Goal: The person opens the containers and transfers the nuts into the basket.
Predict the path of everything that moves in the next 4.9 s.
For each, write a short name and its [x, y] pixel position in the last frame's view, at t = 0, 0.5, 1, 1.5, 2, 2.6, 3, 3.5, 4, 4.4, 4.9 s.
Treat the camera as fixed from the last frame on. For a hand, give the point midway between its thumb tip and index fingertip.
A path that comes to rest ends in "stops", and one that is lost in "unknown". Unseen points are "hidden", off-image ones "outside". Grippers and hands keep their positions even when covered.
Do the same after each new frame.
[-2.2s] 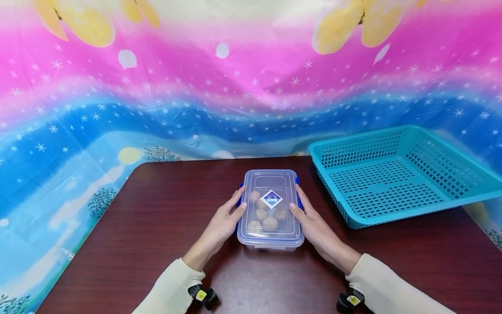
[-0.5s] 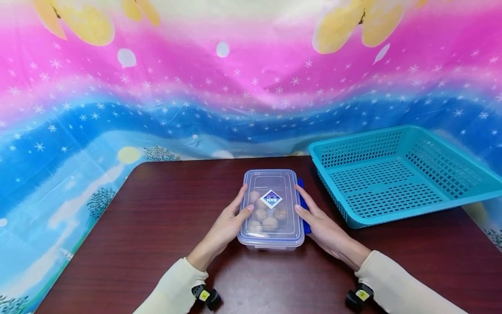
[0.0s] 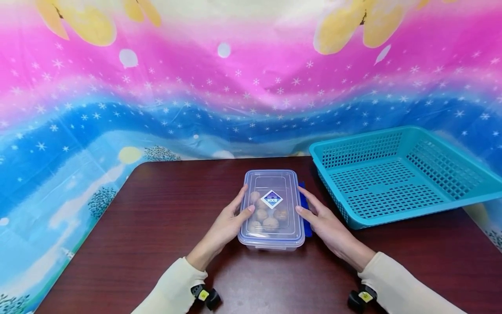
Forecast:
clear plastic lid with blue seal: [271, 204] [271, 204] [271, 204] [271, 204] [271, 204] [271, 204] [271, 204] [271, 204] [272, 201] [271, 195] [272, 186]
left hand: [253, 196] [251, 196] [249, 197] [247, 200] [248, 201] [248, 201] [248, 201] [248, 200] [248, 198] [247, 195] [245, 188]
right hand: [299, 196] [300, 197] [299, 200] [299, 202] [299, 202] [299, 201] [298, 201] [299, 201] [300, 198] [299, 192] [301, 183]

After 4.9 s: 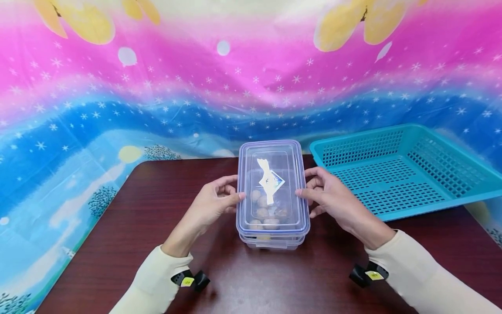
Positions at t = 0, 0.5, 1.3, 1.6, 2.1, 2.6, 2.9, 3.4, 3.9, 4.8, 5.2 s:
clear plastic lid with blue seal: [272, 185] [272, 182] [273, 175] [276, 176] [282, 189] [276, 197] [274, 198] [269, 199] [240, 205] [190, 215] [185, 218]
left hand: [245, 187] [246, 183] [244, 186] [243, 188] [244, 192] [243, 193] [242, 194] [238, 194] [210, 193] [167, 205] [162, 210]
right hand: [301, 182] [299, 187] [302, 183] [303, 181] [307, 185] [305, 189] [309, 188] [304, 189] [274, 188] [221, 199] [216, 202]

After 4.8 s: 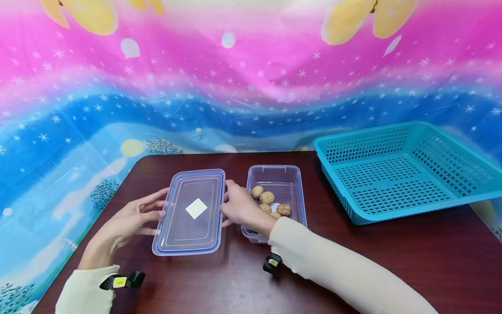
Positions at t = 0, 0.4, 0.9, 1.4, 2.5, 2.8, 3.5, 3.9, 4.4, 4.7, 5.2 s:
round light brown walnut: [258, 223] [258, 223] [258, 223] [258, 223] [258, 223] [258, 223] [258, 223] [258, 223] [256, 223] [256, 221] [257, 212]
left hand: [170, 200] [164, 205] [168, 210] [168, 211] [222, 200] [248, 205] [263, 212] stops
right hand: [224, 194] [218, 198] [216, 206] [217, 210] [249, 192] [261, 200] [261, 213] [258, 217] [258, 222] [257, 222] [258, 214]

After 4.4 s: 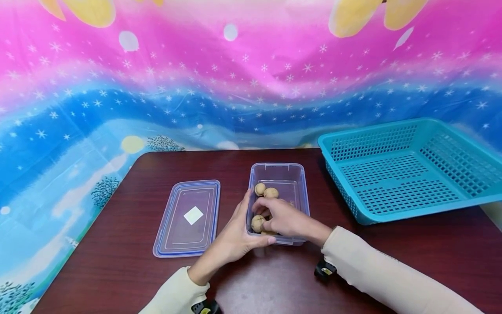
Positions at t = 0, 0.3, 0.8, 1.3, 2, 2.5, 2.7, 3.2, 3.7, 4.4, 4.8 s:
round light brown walnut: [259, 223] [259, 221] [260, 212] [288, 182] [337, 144] [342, 151] [342, 156] [346, 163] stops
right hand: [261, 221] [260, 221] [261, 214] [287, 182] [338, 142] [343, 149] [343, 154] [347, 161] [348, 164] [353, 150] [341, 142]

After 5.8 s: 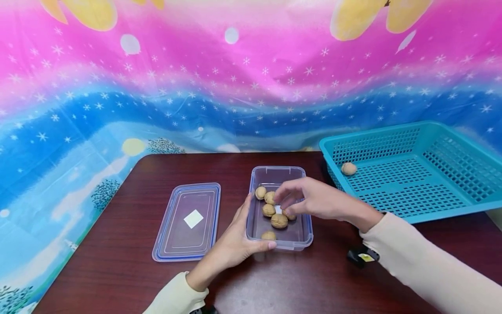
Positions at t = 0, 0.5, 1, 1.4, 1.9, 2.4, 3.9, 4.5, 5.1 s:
oval light brown walnut: [269, 236] [269, 236] [269, 236] [265, 236] [265, 233] [266, 230] [332, 156] [361, 148] [364, 157]
right hand: [283, 209] [268, 229] [265, 233] [264, 236] [264, 236] [266, 234] [333, 155] [360, 147] [366, 155]

